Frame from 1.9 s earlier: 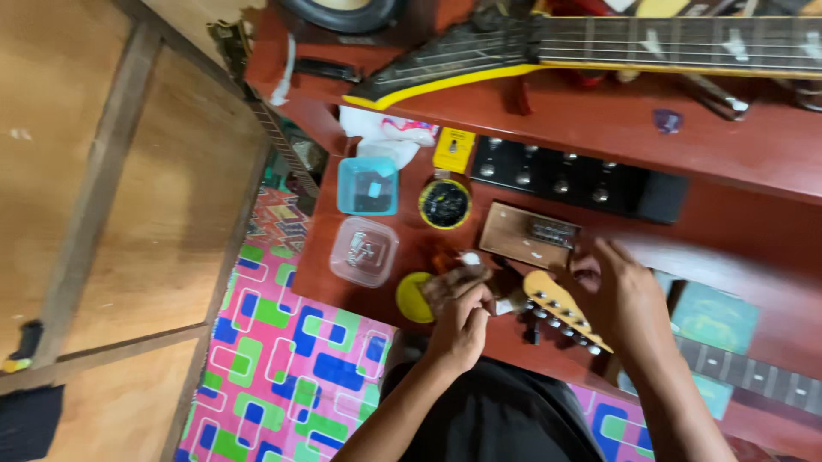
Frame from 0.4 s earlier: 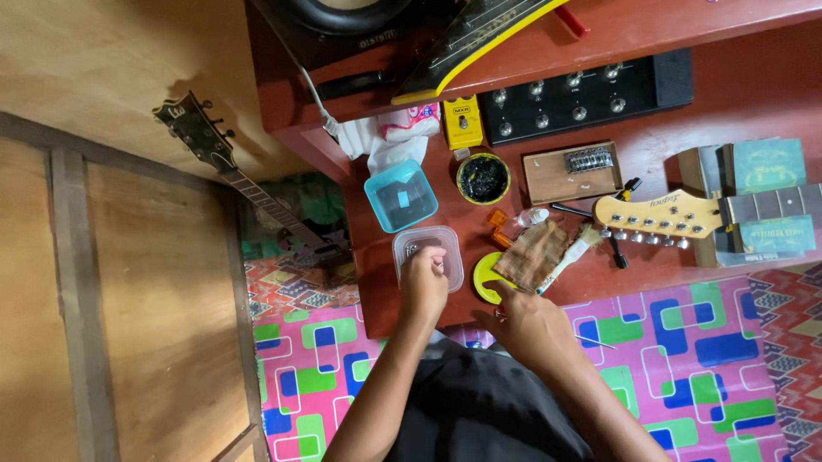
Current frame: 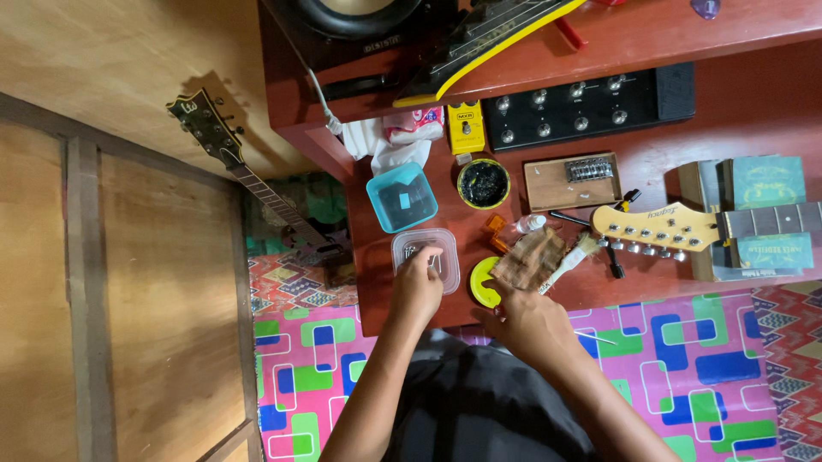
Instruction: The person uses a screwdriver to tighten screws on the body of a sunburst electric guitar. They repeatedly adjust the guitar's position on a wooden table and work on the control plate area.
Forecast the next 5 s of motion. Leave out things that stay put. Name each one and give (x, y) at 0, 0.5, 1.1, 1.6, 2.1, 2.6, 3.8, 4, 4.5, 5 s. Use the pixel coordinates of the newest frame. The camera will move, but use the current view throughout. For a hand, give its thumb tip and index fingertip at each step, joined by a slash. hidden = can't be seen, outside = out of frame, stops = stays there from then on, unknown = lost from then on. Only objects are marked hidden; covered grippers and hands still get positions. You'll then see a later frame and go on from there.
red-handled screwdriver: (578, 334) (530, 308) (509, 296) outside outside outside outside outside outside outside
left hand: (430, 268)/(442, 253) (389, 220)/(374, 208) (412, 235)/(404, 220) outside outside outside outside outside outside outside
right hand: (482, 316)/(487, 287) (454, 281)/(463, 258) (492, 292)/(490, 281) outside outside outside outside outside outside outside

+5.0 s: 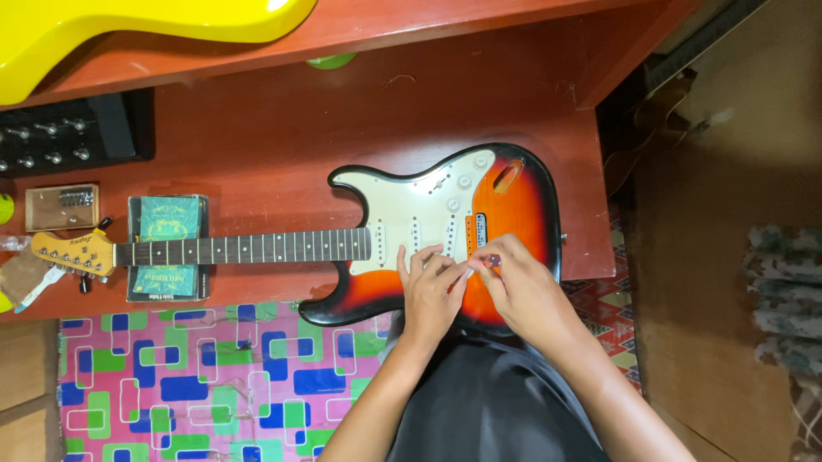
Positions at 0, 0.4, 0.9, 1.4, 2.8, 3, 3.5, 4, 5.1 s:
left hand: (465, 274)/(469, 268) (484, 268)/(499, 251) (503, 269)/(499, 243) (507, 264)/(505, 244) (507, 259)/(510, 242) (503, 259)/(501, 243) (501, 262)/(502, 246) (498, 262)/(504, 247) (463, 275)/(467, 270)
right hand: (479, 261)/(476, 258) (491, 273)/(499, 249) (491, 271)/(480, 258) (495, 266)/(488, 241) (492, 264)/(491, 248) (496, 273)/(492, 244) (495, 274)/(492, 245) (497, 272)/(492, 240) (482, 268)/(482, 245)

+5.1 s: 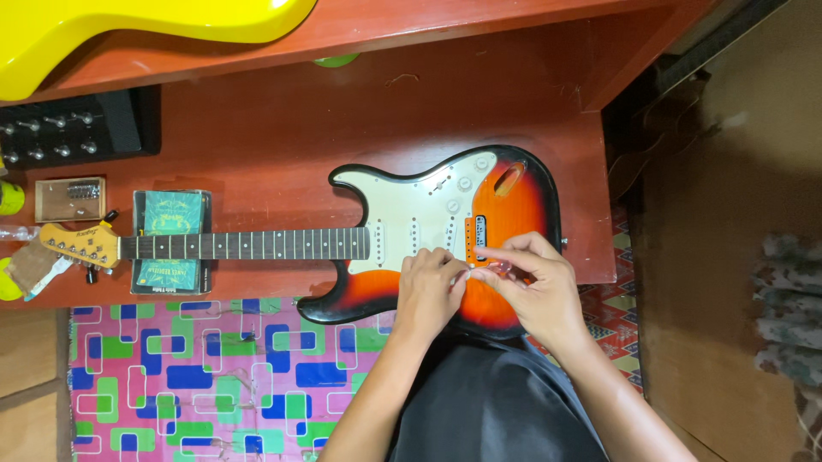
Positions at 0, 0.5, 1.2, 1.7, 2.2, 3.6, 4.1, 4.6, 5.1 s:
red-handled screwdriver: (503, 269) (500, 263) (434, 246) (243, 234) (252, 242) (349, 256) (336, 262) (340, 213) (327, 212)
sunburst electric guitar: (363, 244) (363, 244) (363, 244) (363, 244) (363, 244) (362, 251) (351, 266) (338, 261) (338, 261)
left hand: (463, 278)/(468, 272) (468, 272)/(468, 272) (361, 258)/(360, 258) (160, 216)/(159, 216) (150, 212)/(160, 216) (310, 274)/(316, 238) (296, 287)/(302, 249) (320, 211)/(322, 205) (316, 201)/(317, 198)
right hand: (481, 273)/(482, 249) (492, 267)/(489, 257) (451, 243)/(451, 225) (240, 229)/(256, 211) (249, 240)/(258, 225) (332, 276)/(358, 246) (317, 286)/(335, 248) (329, 198)/(331, 215) (315, 196)/(322, 215)

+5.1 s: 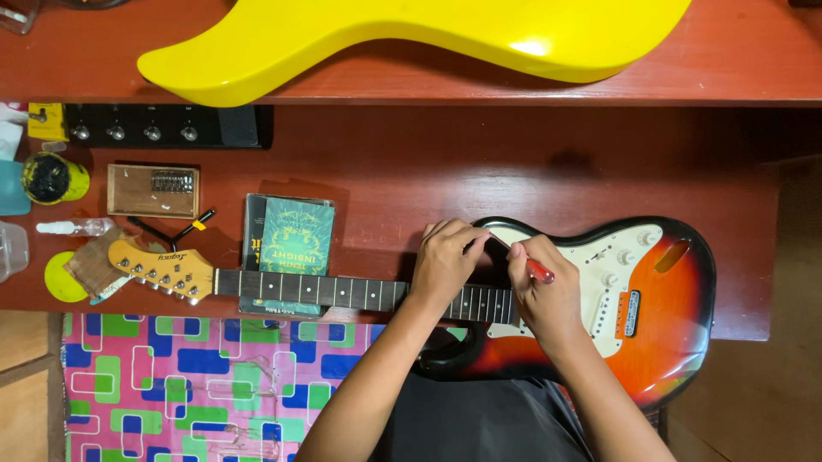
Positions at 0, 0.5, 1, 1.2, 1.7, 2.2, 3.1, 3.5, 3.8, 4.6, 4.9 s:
red-handled screwdriver: (528, 263) (531, 244) (531, 244) (510, 233) (525, 239) (528, 242) (519, 243) (526, 246) (517, 239) (517, 234) (525, 239)
left hand: (484, 238)/(488, 235) (532, 248)/(550, 235) (540, 247)/(555, 230) (538, 237)/(532, 227) (545, 251)/(535, 231) (542, 252)/(547, 234) (527, 256)/(540, 239) (535, 251)/(542, 240) (532, 247)/(525, 236) (527, 246)/(517, 233) (544, 248)/(547, 232)
right hand: (519, 245)/(513, 262) (521, 244)/(512, 242) (509, 233)/(520, 220) (508, 240)/(508, 226) (521, 240)/(516, 231) (529, 239)/(527, 219) (518, 249)/(525, 227) (515, 246)/(523, 228) (529, 242)/(537, 209) (517, 245)/(521, 215) (526, 240)/(527, 216)

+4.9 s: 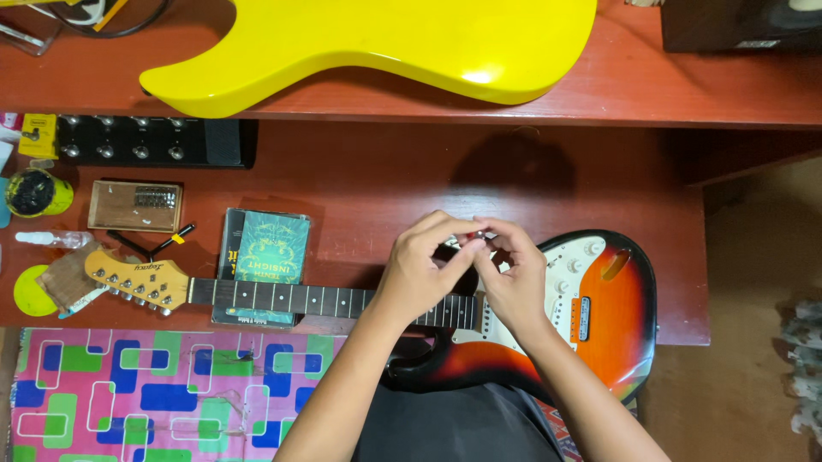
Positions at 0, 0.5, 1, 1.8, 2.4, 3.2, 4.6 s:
red-handled screwdriver: (471, 237) (479, 238) (473, 237) (476, 236) (472, 232) (485, 223) (505, 292)
left hand: (484, 242)/(486, 228) (485, 245)/(486, 226) (481, 245)/(483, 225) (479, 241)/(473, 228) (450, 248)/(452, 244) (320, 245)/(318, 244) (284, 264)/(266, 253)
right hand: (475, 242)/(474, 220) (470, 246)/(473, 223) (469, 245)/(468, 229) (466, 246)/(466, 227) (464, 233)/(472, 212) (491, 222)/(490, 199) (513, 286)/(514, 269)

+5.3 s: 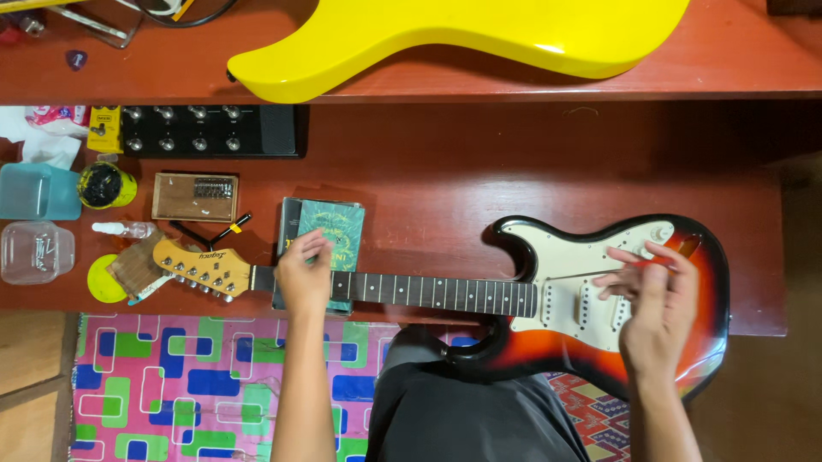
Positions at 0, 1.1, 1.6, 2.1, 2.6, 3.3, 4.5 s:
red-handled screwdriver: (623, 269) (692, 359) (690, 384) (682, 371) (698, 373) (689, 344) (689, 362)
left hand: (330, 247)/(320, 232) (587, 322)/(575, 336) (619, 350)/(618, 347) (615, 354)/(616, 353) (702, 374)/(740, 384) (728, 371)/(738, 351) (732, 382)/(734, 361)
right hand: (660, 266)/(653, 243) (699, 360)/(683, 357) (697, 394)/(681, 388) (679, 364)/(672, 366) (671, 356)/(666, 351) (666, 352)/(673, 313) (660, 365)/(663, 358)

